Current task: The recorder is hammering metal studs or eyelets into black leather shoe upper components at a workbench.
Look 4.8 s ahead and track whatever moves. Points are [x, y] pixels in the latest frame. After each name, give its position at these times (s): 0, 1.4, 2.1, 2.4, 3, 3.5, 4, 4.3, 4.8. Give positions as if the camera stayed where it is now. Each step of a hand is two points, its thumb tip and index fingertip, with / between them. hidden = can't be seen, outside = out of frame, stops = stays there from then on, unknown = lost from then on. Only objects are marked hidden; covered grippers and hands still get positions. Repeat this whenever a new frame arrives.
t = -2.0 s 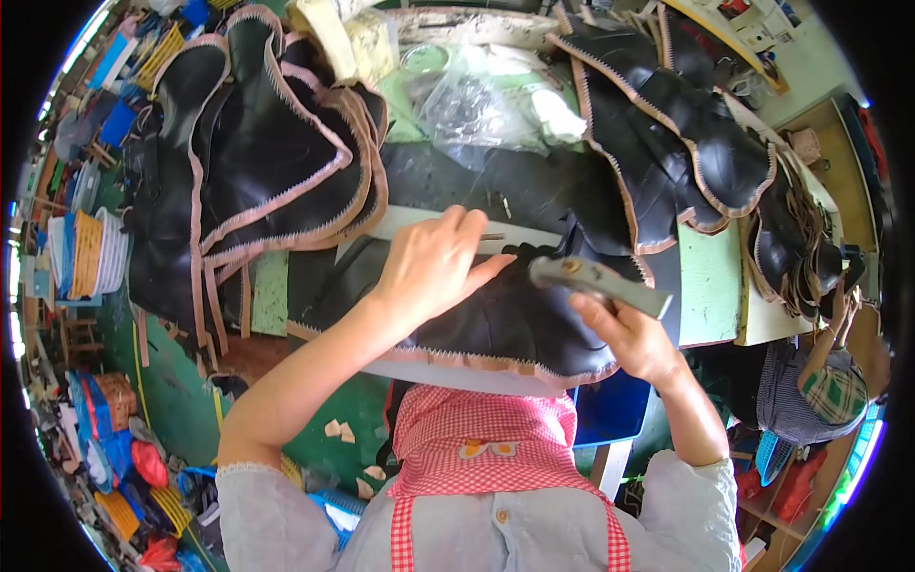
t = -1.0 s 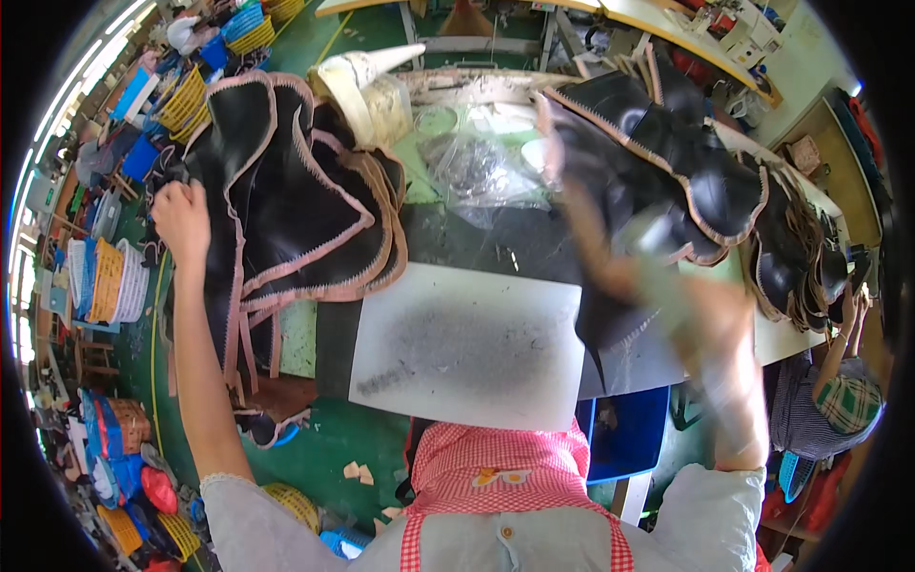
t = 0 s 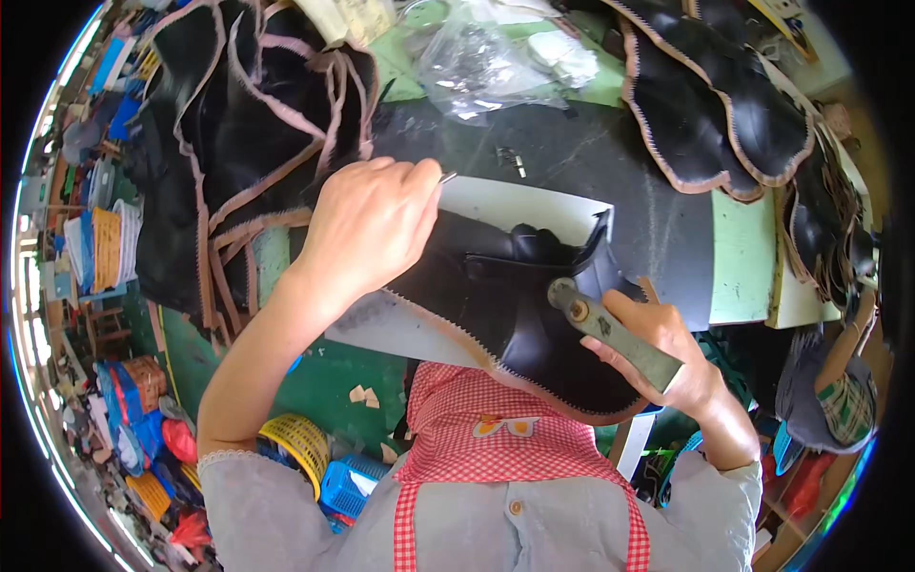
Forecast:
metal hammer with wooden handle: [613, 335] [580, 273] [587, 277] [587, 269] [591, 275] [702, 325] [579, 268] [582, 270] [577, 259]
thin metal punch: [448, 177] [482, 225] [493, 209] [498, 209] [489, 206] [530, 249] [453, 195] [466, 200] [474, 221]
black leather shoe upper with tan trim: [493, 297] [450, 275] [452, 276] [457, 283] [453, 281] [458, 266] [446, 274] stops
left hand: [438, 191]/[424, 189] [454, 225]/[474, 206] [504, 231]/[507, 222] [507, 232]/[506, 223] [498, 224]/[507, 218] [510, 260]/[512, 244] [466, 209]/[477, 202] [476, 217]/[485, 210] [476, 231]/[479, 221]
right hand: [591, 344]/[608, 328] [552, 286]/[564, 274] [555, 288]/[569, 283] [563, 282]/[571, 273] [565, 293]/[567, 265] [601, 316]/[625, 253] [554, 287]/[551, 260] [555, 286]/[555, 263] [536, 286]/[543, 254]

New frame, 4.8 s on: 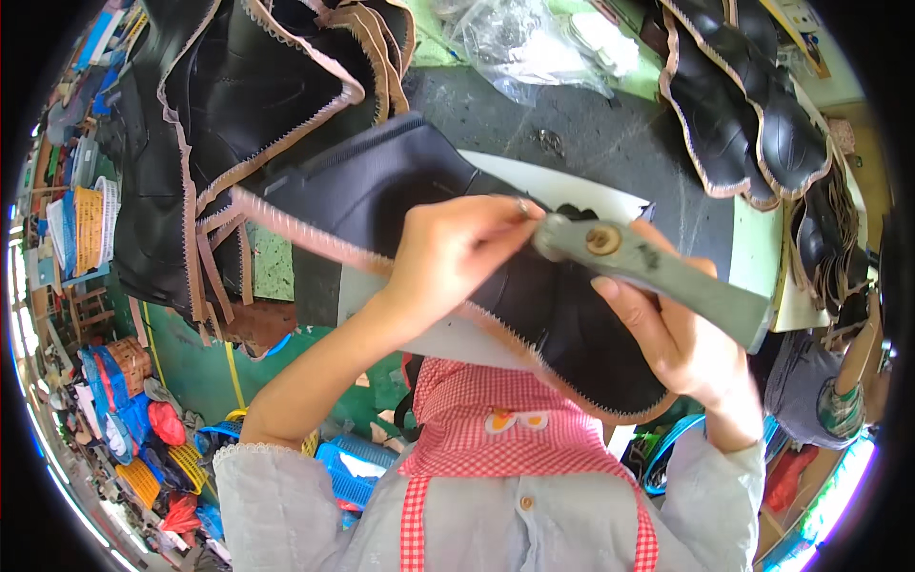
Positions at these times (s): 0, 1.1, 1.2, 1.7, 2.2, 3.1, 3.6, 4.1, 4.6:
metal hammer with wooden handle: [650, 272] [613, 291] [616, 287] [744, 117] [788, 99] [639, 269] [643, 270] [663, 284] [645, 274]
thin metal punch: [523, 209] [519, 126] [524, 157] hidden hidden [538, 218] [529, 201] stops
black leather shoe upper with tan trim: [479, 257] [477, 261] [479, 258] [90, 84] [127, 187] stops
black leather shoe upper with tan trim: [768, 97] [768, 97] [768, 97] [798, 97] [747, 75] [546, 298] [545, 292] [544, 296] [537, 293]
left hand: [525, 220]/[528, 209] [531, 165]/[489, 148] [531, 185]/[493, 151] unknown
right hand: [604, 294]/[615, 261] [586, 304]/[594, 291] [587, 302]/[593, 286] [722, 118]/[741, 115] [782, 104]/[784, 102] [608, 291]/[623, 275] [616, 285]/[624, 277] [649, 327]/[655, 293] [619, 287]/[618, 270]

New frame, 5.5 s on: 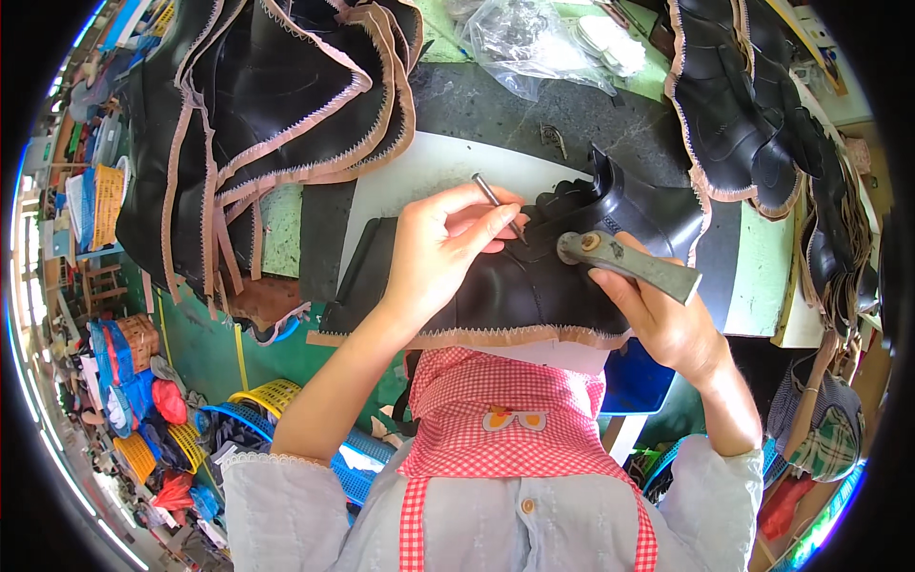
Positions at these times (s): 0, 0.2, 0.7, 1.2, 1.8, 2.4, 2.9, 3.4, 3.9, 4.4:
metal hammer with wooden handle: [629, 263] [630, 263] [625, 263] [695, 267] [617, 275] [739, 57] [840, 105] [596, 233] [727, 273] [626, 265]
thin metal punch: [495, 202] [501, 205] [495, 206] [529, 252] hidden hidden hidden [504, 120] [480, 166] [517, 258]
black leather shoe upper with tan trim: [512, 282] [514, 282] [512, 283] [515, 288] [521, 269] [132, 44] [148, 164] stops
black leather shoe upper with tan trim: [722, 110] [722, 110] [722, 110] [722, 110] [722, 110] [728, 96] [748, 64] [564, 276] [538, 263] [495, 253]
left hand: [509, 210]/[515, 205] [516, 220]/[519, 206] [512, 229]/[518, 217] [526, 260]/[531, 244] [522, 204]/[483, 187] unknown
right hand: [599, 278]/[602, 261] [603, 275]/[604, 262] [585, 288]/[605, 276] [620, 296]/[635, 259] [589, 291]/[594, 277] [727, 80]/[752, 79] [790, 115]/[807, 82] [610, 248]/[611, 212] [724, 274]/[734, 227] [590, 275]/[611, 262]

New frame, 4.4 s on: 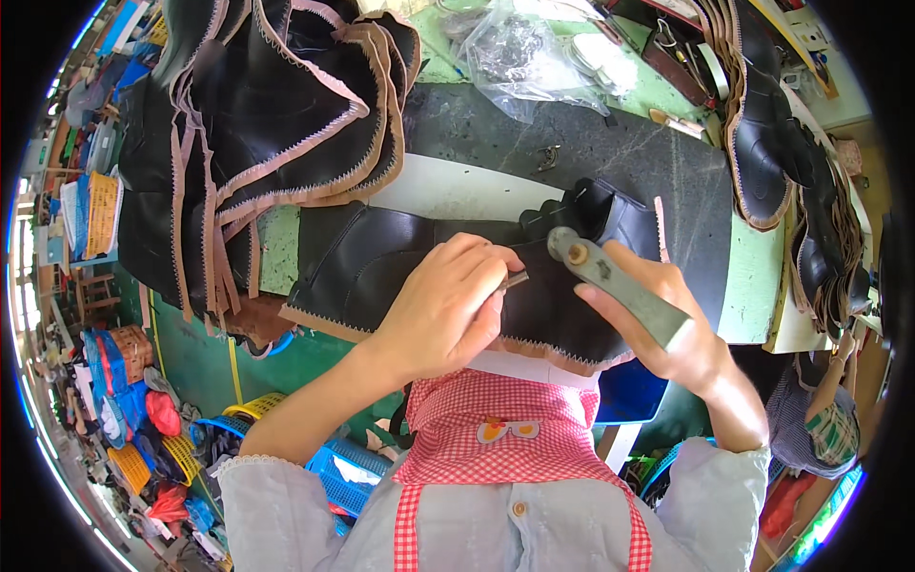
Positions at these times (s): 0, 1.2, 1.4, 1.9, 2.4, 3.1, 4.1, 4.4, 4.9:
metal hammer with wooden handle: [619, 286] [685, 255] [638, 296] [619, 276] [624, 266] [616, 266] [595, 297] [697, 290] [584, 299]
thin metal punch: [513, 280] [523, 238] [519, 233] [509, 220] [501, 213] [504, 225] [474, 216] [506, 248] [471, 220]
black leather shoe upper with tan trim: [493, 279] [488, 292] [491, 295] [492, 296] [483, 297] [488, 293] [476, 296] [476, 305] [470, 303]
left hand: [493, 297]/[505, 277] [525, 253]/[525, 242] [523, 256]/[526, 241] [516, 240]/[522, 230] [512, 239]/[515, 226] [515, 246]/[516, 236] [490, 236]/[494, 226] [502, 261]/[505, 244] [485, 240]/[494, 229]
right hand: [585, 296]/[604, 283] [630, 281]/[644, 249] [605, 314]/[611, 285] [593, 289]/[597, 276] [590, 292]/[595, 273] [596, 292]/[593, 266] [572, 317]/[591, 303] [603, 342]/[622, 322] [563, 320]/[584, 307]

